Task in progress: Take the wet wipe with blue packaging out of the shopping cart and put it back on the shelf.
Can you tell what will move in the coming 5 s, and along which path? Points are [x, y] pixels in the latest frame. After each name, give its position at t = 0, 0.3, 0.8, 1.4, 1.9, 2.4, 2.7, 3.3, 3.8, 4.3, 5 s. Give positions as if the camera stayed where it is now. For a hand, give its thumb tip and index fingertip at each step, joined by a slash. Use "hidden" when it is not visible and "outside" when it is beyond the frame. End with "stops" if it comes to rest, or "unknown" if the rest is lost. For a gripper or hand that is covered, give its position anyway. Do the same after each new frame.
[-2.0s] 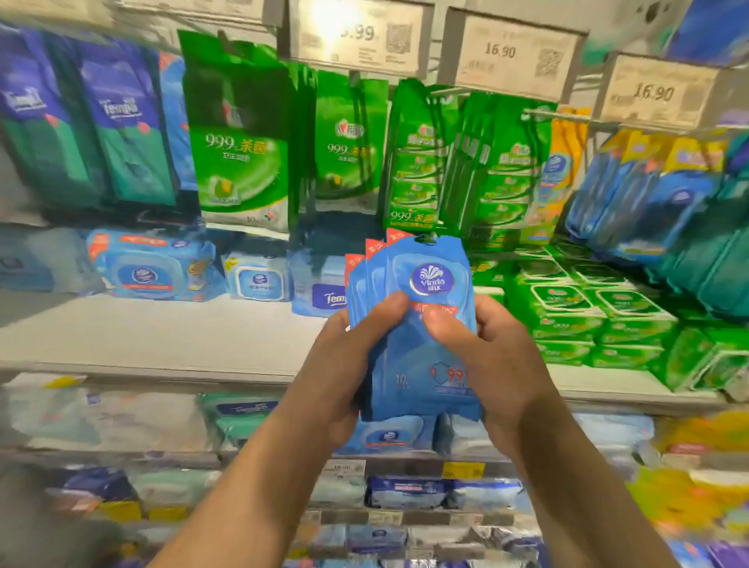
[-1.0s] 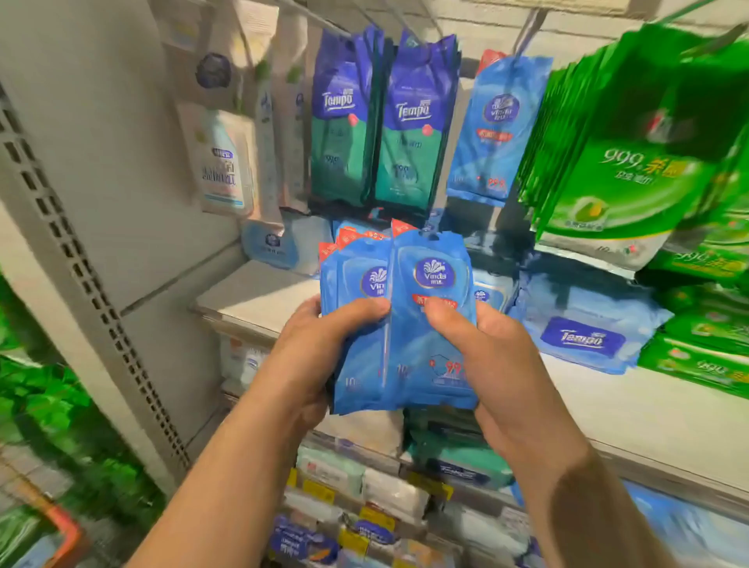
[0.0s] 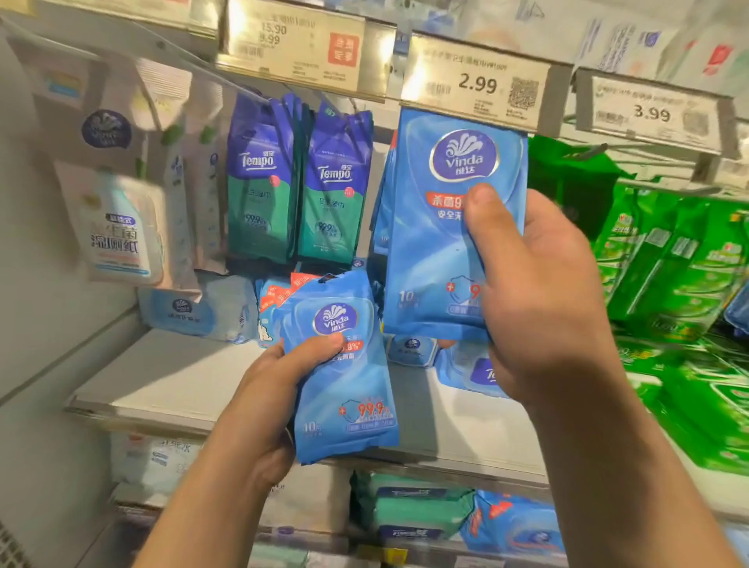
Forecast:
blue Vinda wet wipe pack: [454, 220] [413, 219] [355, 208] [378, 196] [379, 203] [379, 203] [379, 203] [379, 203] [379, 203] [379, 203] hidden
blue Vinda wet wipe pack: [339, 367] [327, 359] [299, 353] [289, 357] [288, 360] [313, 373] [339, 370] [421, 260] [440, 211] [427, 223] [410, 206]
blue Vinda wet wipe pack: hidden hidden hidden hidden hidden hidden [287, 385] [331, 371] [325, 368] [319, 366] [316, 371]
left hand: [355, 357]/[353, 329] [331, 339]/[343, 320] [317, 342]/[320, 328] [299, 343]/[314, 337] [299, 343]/[318, 337] [326, 351]/[334, 341] [335, 338]/[335, 336] [338, 345]/[340, 335] [333, 345]/[337, 336] [325, 340]/[333, 333] [319, 343]/[324, 341]
right hand: [476, 193]/[448, 200] [447, 198]/[429, 222] [420, 260]/[396, 271] [420, 228]/[409, 246] [403, 277]/[387, 297] [324, 372]/[343, 376] [351, 367]/[350, 373] [439, 285]/[447, 287] [460, 226]/[464, 224] [449, 239]/[454, 243] [422, 214]/[427, 232]

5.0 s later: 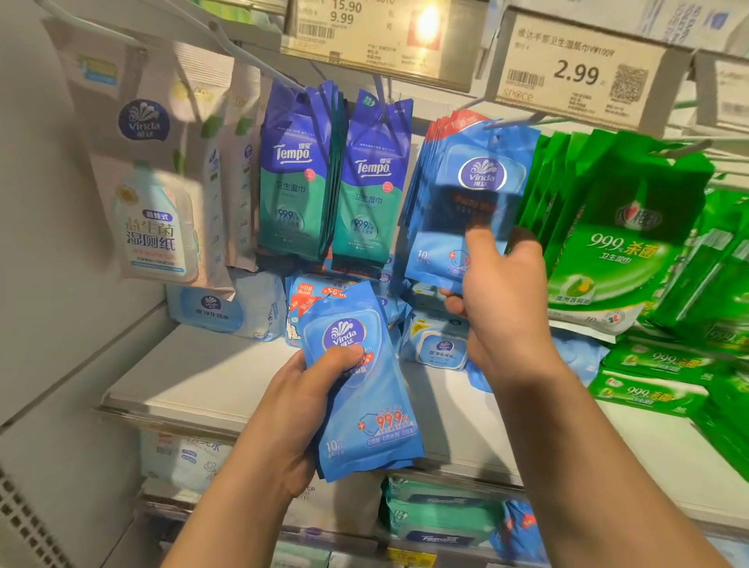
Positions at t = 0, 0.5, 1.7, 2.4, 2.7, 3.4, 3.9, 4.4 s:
blue Vinda wet wipe pack: [360, 381] [358, 381] [429, 380] [533, 233] [527, 224] [484, 212] [474, 206] [472, 204]
blue Vinda wet wipe pack: hidden hidden [371, 399] [385, 378] [383, 374] [374, 377] [373, 386] [365, 390]
left hand: [364, 351]/[368, 348] [366, 356]/[367, 352] [385, 365]/[399, 348] [374, 352]/[389, 336] [374, 351]/[387, 338] [361, 354]/[375, 340] [362, 363]/[375, 350] [360, 365]/[371, 350]
right hand: [475, 215]/[479, 234] [468, 234]/[460, 257] [445, 371]/[445, 384] [556, 255]/[566, 263] [555, 243]/[553, 251] [501, 215]/[505, 233] [482, 226]/[477, 241] [461, 261]/[452, 272]

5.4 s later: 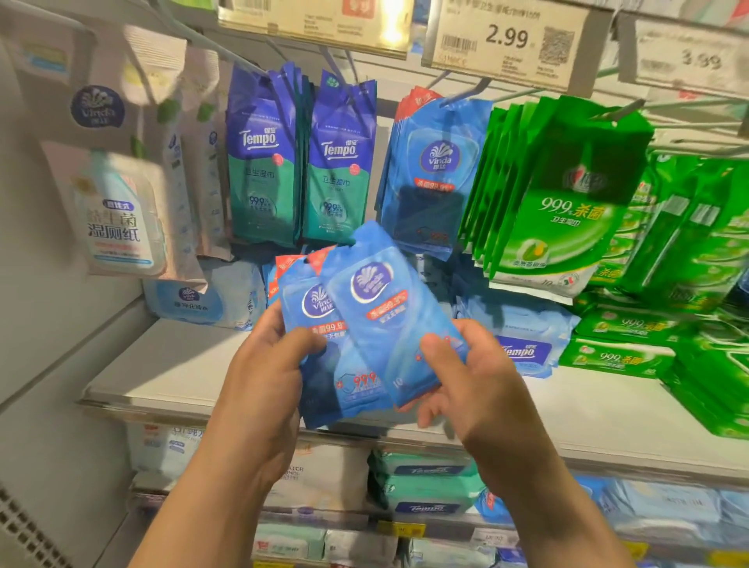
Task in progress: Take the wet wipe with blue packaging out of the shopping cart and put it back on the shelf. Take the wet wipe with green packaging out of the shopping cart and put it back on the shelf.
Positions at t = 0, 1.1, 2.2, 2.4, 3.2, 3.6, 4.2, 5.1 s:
blue Vinda wet wipe pack: [392, 314] [448, 190] [437, 180] [437, 180] hidden hidden hidden hidden
blue Vinda wet wipe pack: [324, 342] [318, 330] [344, 313] [365, 300] [468, 192] [468, 191] [438, 179] [462, 237]
left hand: [326, 348]/[338, 298] [327, 350]/[333, 292] [342, 313]/[347, 272] [360, 300]/[361, 251] [414, 270]/[441, 271] [420, 256]/[436, 290] [398, 235]/[404, 256] outside
right hand: [424, 335]/[424, 348] [465, 226]/[451, 237] [435, 309]/[410, 327] [409, 334]/[385, 355] [499, 268]/[467, 293] [494, 255]/[476, 296] [436, 243]/[419, 255] outside

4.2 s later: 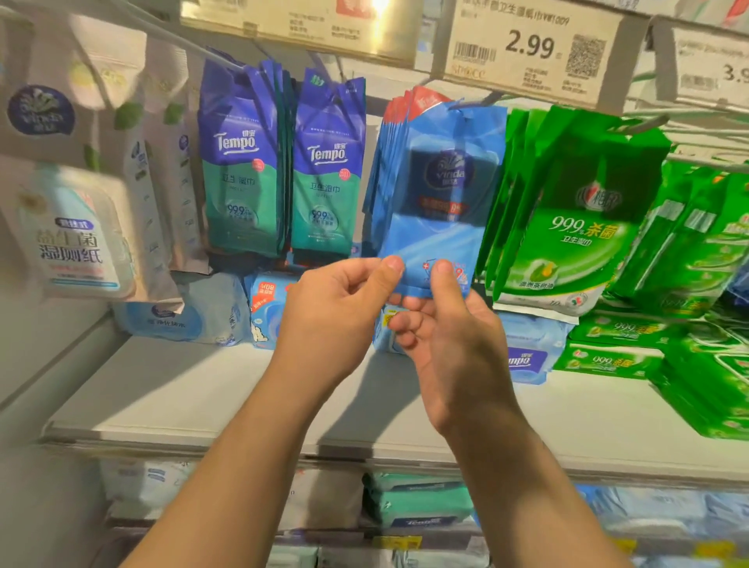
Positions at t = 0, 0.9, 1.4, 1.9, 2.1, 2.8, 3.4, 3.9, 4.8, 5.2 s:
left hand: [396, 255]/[402, 275] outside unknown
right hand: [436, 262]/[418, 276] outside unknown

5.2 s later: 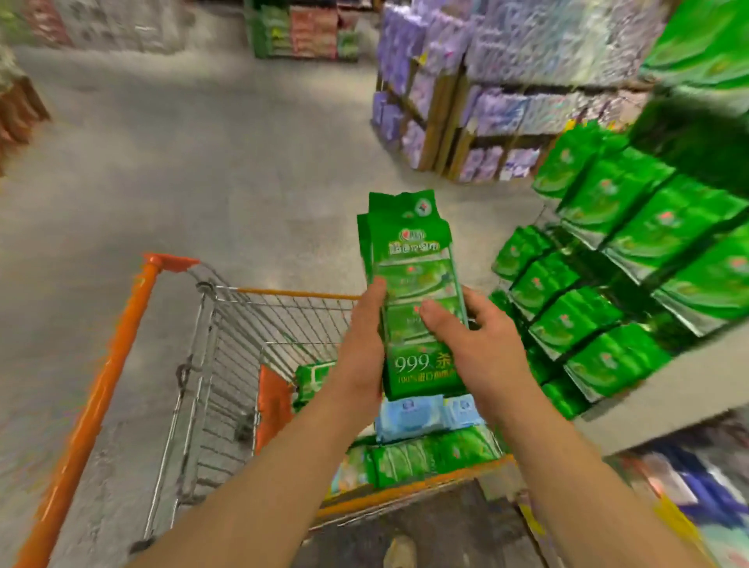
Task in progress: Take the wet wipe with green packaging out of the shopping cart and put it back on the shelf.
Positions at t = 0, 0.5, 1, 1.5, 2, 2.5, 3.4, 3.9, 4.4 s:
green mini wet wipe multipack: [418, 295] outside hidden hidden hidden hidden hidden hidden hidden
green mini wet wipe multipack: [365, 263] outside outside hidden hidden hidden hidden hidden hidden
left hand: [390, 279]/[422, 292] outside unknown
right hand: [418, 307]/[421, 294] outside unknown

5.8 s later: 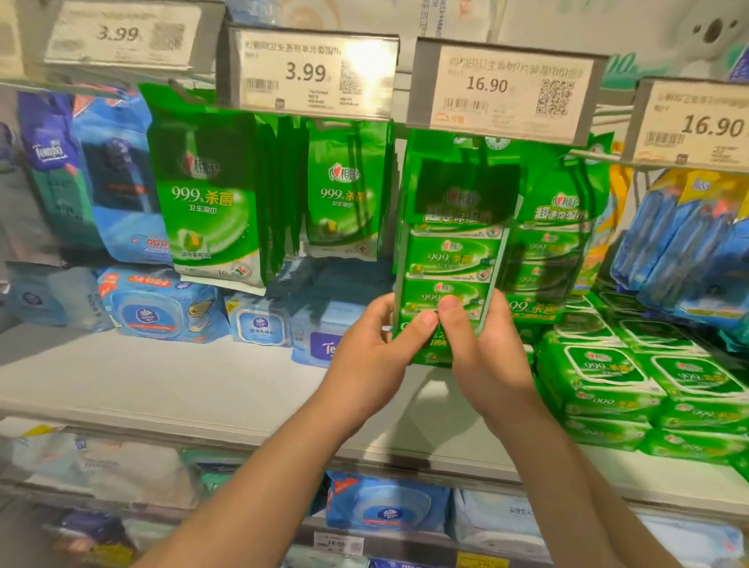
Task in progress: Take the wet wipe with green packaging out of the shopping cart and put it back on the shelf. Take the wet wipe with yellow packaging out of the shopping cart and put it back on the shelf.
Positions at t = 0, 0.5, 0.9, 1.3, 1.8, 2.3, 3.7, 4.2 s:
green mini wet wipe multipack: [454, 244] [437, 213] [428, 211] [428, 211] hidden hidden hidden hidden
left hand: [436, 311]/[427, 297] [427, 263]/[419, 289] [399, 312]/[368, 306] [194, 446]/[164, 397] outside unknown
right hand: [441, 298]/[449, 289] [430, 252]/[436, 275] [413, 320]/[439, 320] [255, 434]/[286, 392] outside unknown

